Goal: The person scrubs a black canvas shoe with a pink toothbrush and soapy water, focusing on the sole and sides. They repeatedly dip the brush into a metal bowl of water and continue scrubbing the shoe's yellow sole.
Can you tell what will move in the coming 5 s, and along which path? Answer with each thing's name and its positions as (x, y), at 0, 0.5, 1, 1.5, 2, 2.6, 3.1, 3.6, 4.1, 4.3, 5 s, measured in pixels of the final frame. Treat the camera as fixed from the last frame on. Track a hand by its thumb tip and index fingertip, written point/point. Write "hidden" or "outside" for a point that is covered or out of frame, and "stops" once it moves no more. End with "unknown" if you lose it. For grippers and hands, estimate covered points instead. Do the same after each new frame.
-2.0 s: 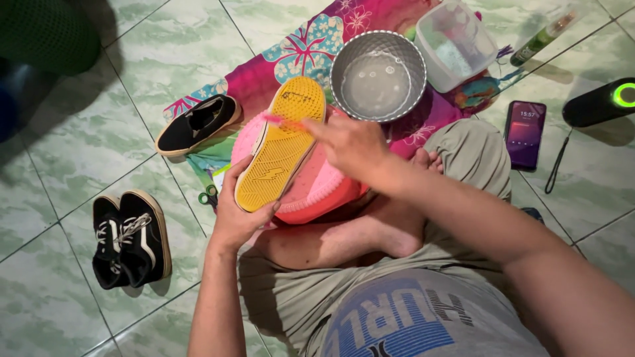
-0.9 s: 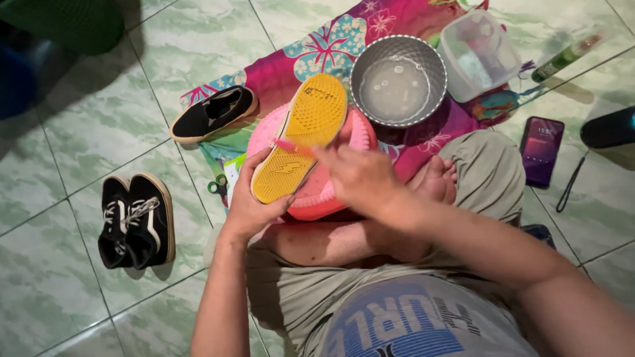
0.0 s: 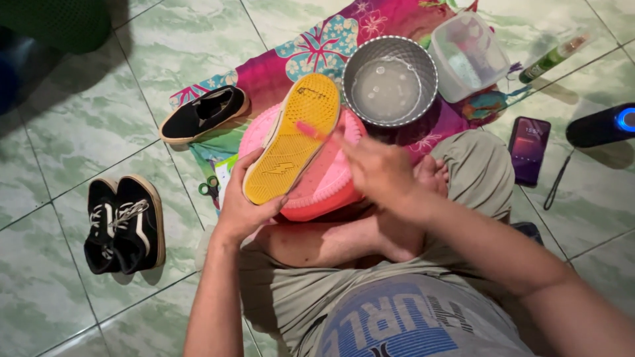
pink toothbrush: (323, 137) (349, 134) (338, 150) (414, 94) (416, 103) (433, 95) (431, 110) (426, 106) (332, 153) (311, 150) (312, 120)
right hand: (352, 156)/(330, 143) (369, 154)/(355, 141) (366, 158)/(352, 148) (423, 101)/(423, 100) (411, 100)/(432, 91) (444, 106)/(450, 102) (441, 118)/(447, 112) (438, 118)/(443, 113) (357, 172)/(351, 168) (341, 169)/(325, 160) (338, 143)/(321, 129)

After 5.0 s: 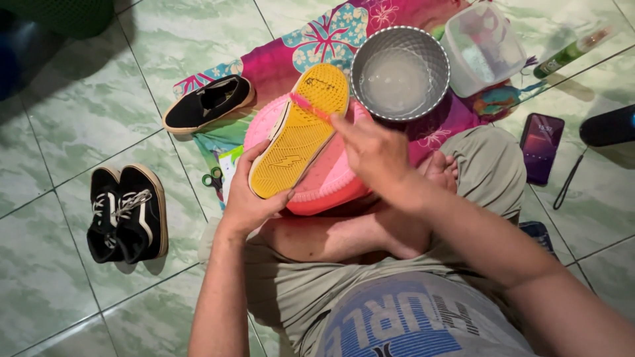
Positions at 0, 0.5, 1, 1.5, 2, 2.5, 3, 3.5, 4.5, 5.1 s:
pink toothbrush: (319, 112) (332, 100) (348, 115) (349, 122) (341, 82) (345, 86) (335, 127) (347, 130) (310, 157) (336, 124)
right hand: (345, 137)/(327, 122) (354, 125)/(337, 110) (375, 143)/(362, 132) (374, 145)/(364, 137) (360, 107)/(344, 90) (361, 114)/(350, 97) (364, 154)/(348, 143) (375, 155)/(360, 145) (346, 177)/(325, 166) (369, 135)/(351, 128)

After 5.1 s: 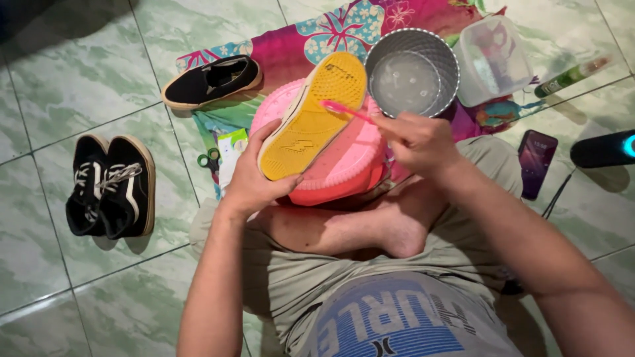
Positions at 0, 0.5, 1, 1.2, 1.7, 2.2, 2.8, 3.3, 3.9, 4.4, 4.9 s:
pink toothbrush: (352, 113) (344, 108) (326, 129) (342, 111) (326, 138) (312, 152) (306, 119) (343, 130) (374, 107) (362, 136) (377, 111)
right hand: (384, 128)/(368, 119) (381, 119)/(365, 110) (369, 137)/(352, 133) (375, 131)/(361, 124) (358, 169)/(339, 152) (335, 184)/(320, 162) (327, 157)/(315, 132) (365, 167)/(352, 145) (388, 143)/(382, 118) (383, 166)/(375, 145) (383, 143)/(379, 124)

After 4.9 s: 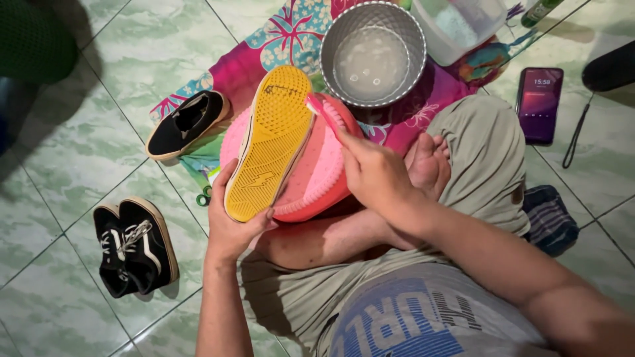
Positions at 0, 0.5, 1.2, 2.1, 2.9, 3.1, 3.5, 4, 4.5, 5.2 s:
pink toothbrush: (328, 119) (309, 80) (266, 131) (290, 158) (392, 70) (397, 72) (374, 75) (299, 185) (293, 172) (259, 150)
left hand: (263, 211)/(221, 159) (261, 212)/(220, 159) (262, 211)/(221, 159) (268, 215)/(226, 161) (289, 201)/(231, 165) (299, 191)/(237, 153) (300, 191)/(239, 159) (287, 187)/(236, 151) stops
right hand: (344, 150)/(334, 131) (323, 94)/(314, 87) (295, 154)/(275, 137) (322, 185)/(298, 170) (403, 83)/(403, 82) (405, 89)/(402, 86) (400, 113)/(387, 86) (336, 188)/(319, 186) (327, 179)/(312, 177) (296, 158)/(279, 154)

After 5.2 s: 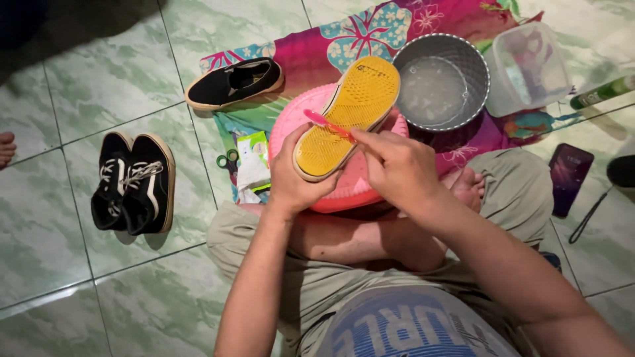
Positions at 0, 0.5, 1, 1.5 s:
pink toothbrush: (334, 129) (344, 121) (349, 121) (354, 118)
right hand: (366, 149)/(353, 140) (376, 144)/(363, 134) (381, 145)/(369, 135) (382, 138)/(370, 127)

